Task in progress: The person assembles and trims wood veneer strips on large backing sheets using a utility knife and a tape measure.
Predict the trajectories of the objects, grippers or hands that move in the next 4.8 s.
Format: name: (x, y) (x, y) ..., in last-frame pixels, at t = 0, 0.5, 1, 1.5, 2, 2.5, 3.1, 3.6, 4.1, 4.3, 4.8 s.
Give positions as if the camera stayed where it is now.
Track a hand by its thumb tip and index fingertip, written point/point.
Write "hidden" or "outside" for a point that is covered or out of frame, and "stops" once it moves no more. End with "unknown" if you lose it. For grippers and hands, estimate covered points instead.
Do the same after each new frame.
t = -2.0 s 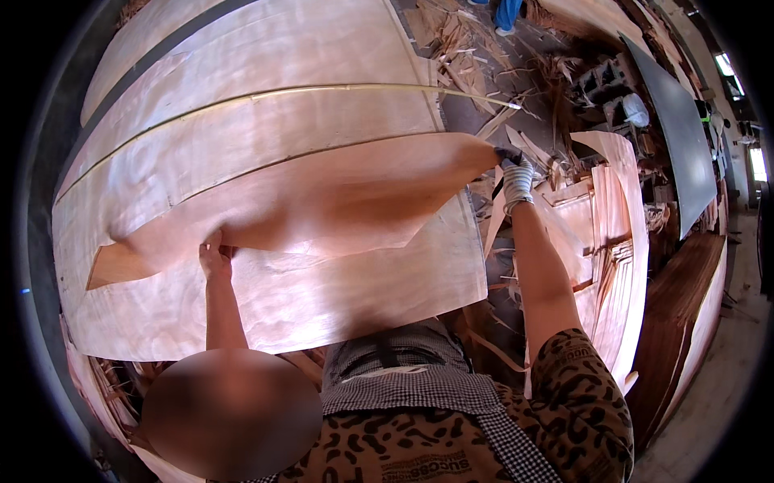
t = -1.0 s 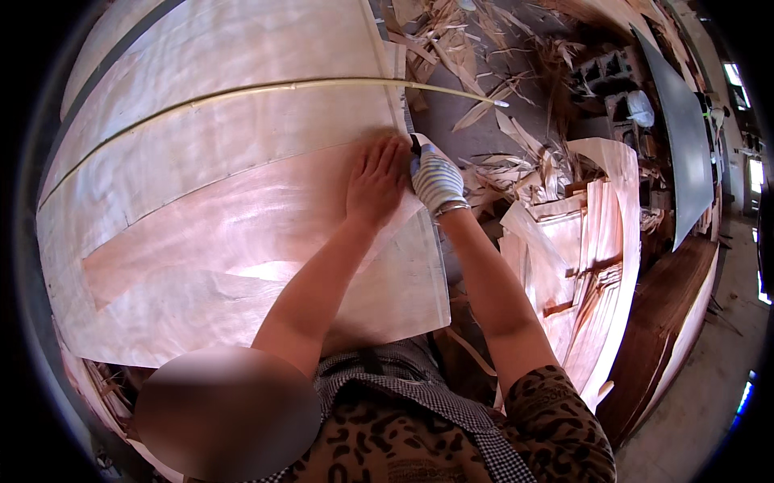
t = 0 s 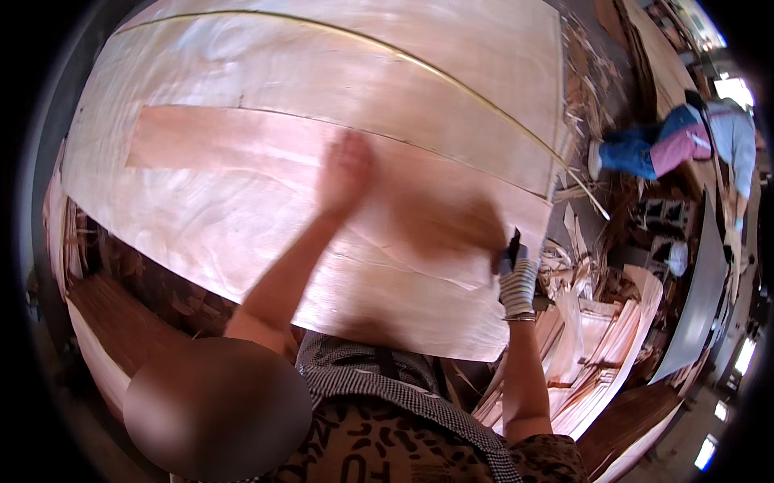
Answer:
utility knife: (514, 245) (276, 118) (408, 248) (561, 265) (429, 162) (392, 122) (569, 235) (431, 174) (465, 178) (465, 179) (324, 126)
long pinkish veneer strip: (333, 179) (326, 164) (329, 172) (329, 172) (329, 172) (329, 172) (329, 172) (295, 133) (295, 114) (252, 151) (218, 180)
left hand: (364, 164)/(362, 139) (257, 130)/(251, 109) (390, 183)/(387, 152) (421, 201)/(429, 172) (274, 112)/(255, 85) (284, 122)/(262, 86) (391, 147)/(399, 119) (289, 125)/(281, 111) (210, 101)/(209, 112) (140, 144)/(147, 141) (132, 187)/(134, 190)
right hand: (506, 255)/(509, 252) (287, 126)/(292, 123) (425, 261)/(426, 253) (563, 265)/(564, 255) (432, 167)/(436, 159) (386, 115)/(388, 119) (570, 233)/(571, 229) (431, 178)/(439, 176) (460, 185)/(473, 188) (460, 184)/(472, 184) (315, 126)/(321, 121)

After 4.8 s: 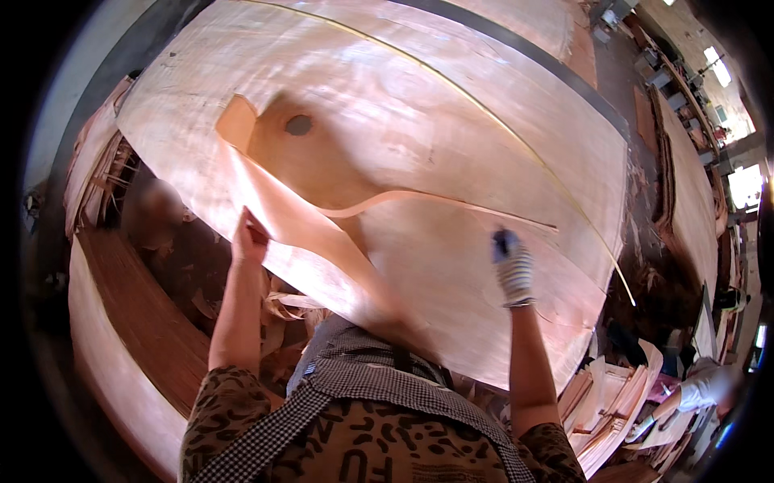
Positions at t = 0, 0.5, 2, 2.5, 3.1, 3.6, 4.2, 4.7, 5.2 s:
utility knife: (499, 242) (361, 222) (453, 185) (467, 194) (472, 189) (489, 154) (462, 198) (477, 245) (396, 225)
long pinkish veneer strip: (296, 220) (332, 222) (397, 209) (396, 217) (397, 218) (404, 202) (387, 185) (394, 165) (394, 182)
left hand: (244, 208)/(248, 214) (275, 221)/(291, 232) (398, 151)/(400, 131) (413, 165)/(402, 133) (416, 169)/(397, 129) (419, 168)/(425, 156) (417, 174)/(421, 165) (330, 128)/(331, 125) (316, 161)/(323, 137)
right hand: (495, 241)/(495, 235) (357, 228)/(361, 216) (450, 183)/(452, 181) (467, 195)/(471, 200) (475, 190)/(479, 187) (485, 165)/(494, 156) (473, 206)/(476, 194) (476, 244)/(479, 235) (389, 231)/(404, 225)

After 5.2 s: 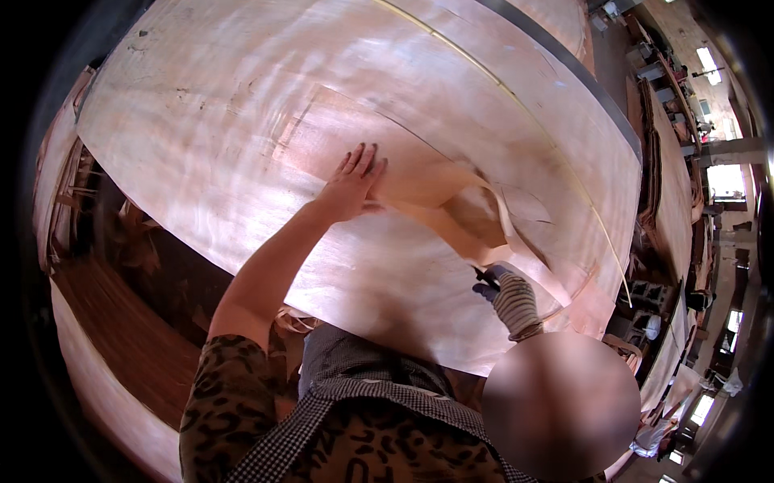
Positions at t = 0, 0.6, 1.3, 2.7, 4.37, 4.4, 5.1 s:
utility knife: (484, 277) (335, 116) (463, 187) (481, 226) hidden hidden (485, 251)
long pinkish veneer strip: (411, 179) (393, 159) (404, 169) (416, 173) hidden hidden hidden
left hand: (372, 187)/(381, 158) (318, 125)/(317, 101) (363, 164)/(370, 143) (359, 159)/(363, 147) unknown
right hand: (479, 285)/(489, 276) (341, 132)/(349, 129) (471, 197)/(473, 192) (481, 231)/(488, 232) unknown

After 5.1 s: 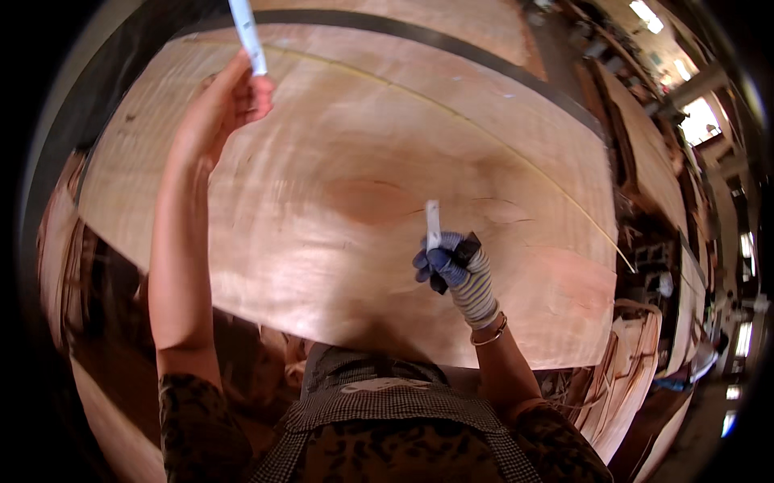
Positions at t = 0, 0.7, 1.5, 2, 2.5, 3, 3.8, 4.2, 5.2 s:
utility knife: (464, 251) (349, 193) (484, 201) (421, 220) (453, 256) outside (484, 74) (486, 243) (472, 226)
long white perforated tape: (247, 30) hidden hidden hidden (162, 15) outside outside hidden hidden
short white tape piece: (433, 226) (323, 187) stops
white tape piece: hidden (337, 242) (459, 232) (403, 209) (410, 210) stops
short white tape piece: hidden hidden hidden hidden hidden hidden (443, 40) (473, 224) (474, 210)
white tape piece: hidden hidden hidden hidden hidden hidden (411, 203) (484, 316) (468, 263)
left hand: (239, 55)/(264, 86) (312, 204)/(311, 180) (373, 201)/(376, 175) (390, 215)/(397, 194) (371, 196)/(377, 188) (224, 36)/(256, 57) outside (350, 181)/(357, 183) (458, 225)/(463, 211)
right hand: (433, 253)/(429, 251) (335, 201)/(340, 206) (471, 194)/(470, 198) (406, 224)/(416, 227) (442, 255)/(445, 259) outside (480, 72)/(484, 62) (471, 241)/(470, 242) (464, 222)/(466, 227)

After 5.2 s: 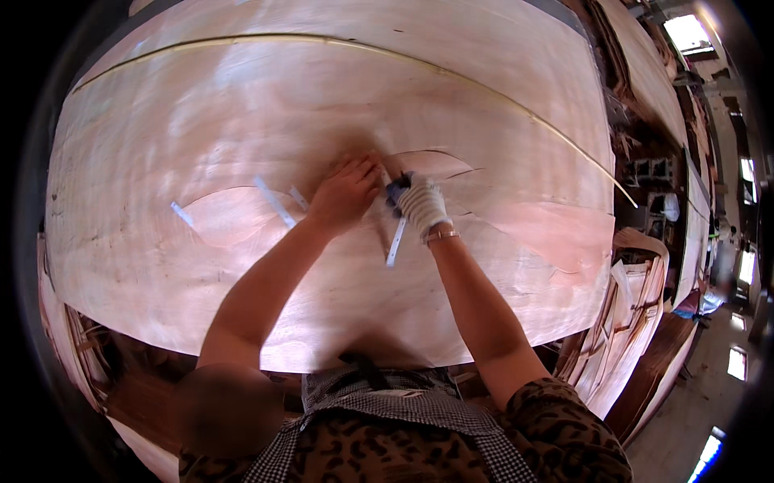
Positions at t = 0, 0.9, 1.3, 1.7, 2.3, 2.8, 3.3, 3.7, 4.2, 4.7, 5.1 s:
utility knife: (403, 185) (512, 208) (516, 268) (446, 247) hidden (96, 379) (525, 347) (557, 370) (614, 345) (561, 271) (578, 251)
short white tape piece: (385, 175) (380, 155) stops
white tape piece: (395, 242) (468, 177) (486, 204) stops
short white tape piece: hidden hidden hidden hidden hidden hidden (544, 342) (568, 358) (623, 328) (565, 261) (567, 266)
white tape piece: hidden hidden hidden hidden hidden hidden hidden (531, 390) (582, 359) (547, 312) (576, 289)
small veneer offcut: hidden hidden hidden hidden hidden hidden (564, 295) (553, 271) (568, 348) hidden hidden
left hand: (375, 192)/(381, 170) (456, 184)/(466, 164) (466, 204)/(472, 185) (68, 254)/(68, 231) unknown
right hand: (388, 183)/(396, 185) (497, 203)/(494, 206) (508, 277)/(514, 283) (423, 250)/(425, 248) unknown

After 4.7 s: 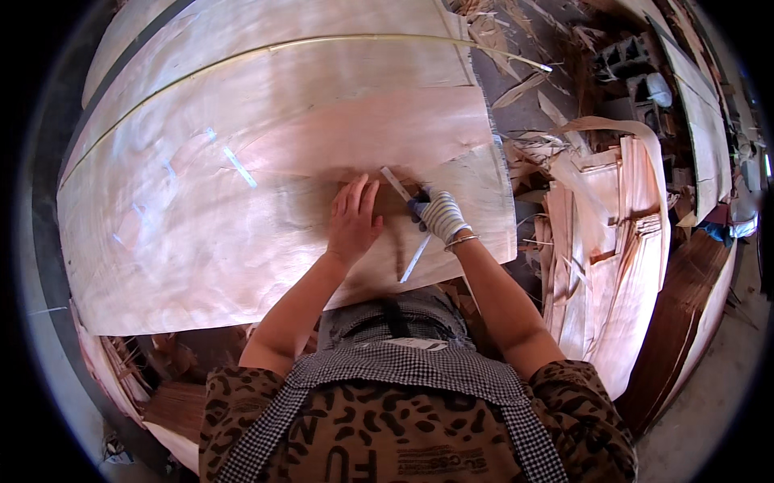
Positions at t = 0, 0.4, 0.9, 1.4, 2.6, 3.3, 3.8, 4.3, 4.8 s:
utility knife: (422, 198) (445, 162) (480, 108) (498, 168) (383, 253) (233, 311) (159, 342) (138, 357) (118, 347)
white tape piece: (415, 257) (459, 217) (462, 161) (471, 134) hidden hidden hidden hidden hidden
left hand: (374, 217)/(378, 189) (382, 212)/(397, 185) (395, 111)/(402, 93) (456, 108)/(463, 89) (300, 343)/(283, 336) (244, 375)/(234, 370) (281, 413)/(287, 412) (201, 409)/(203, 410) (135, 386)/(131, 381)
right hand: (411, 202)/(413, 205) (437, 165)/(438, 164) (461, 106)/(463, 111) (485, 171)/(501, 175) (379, 259)/(379, 252) (234, 316)/(236, 308) (160, 345)/(159, 339) (139, 360)/(140, 355) (118, 349)/(119, 345)

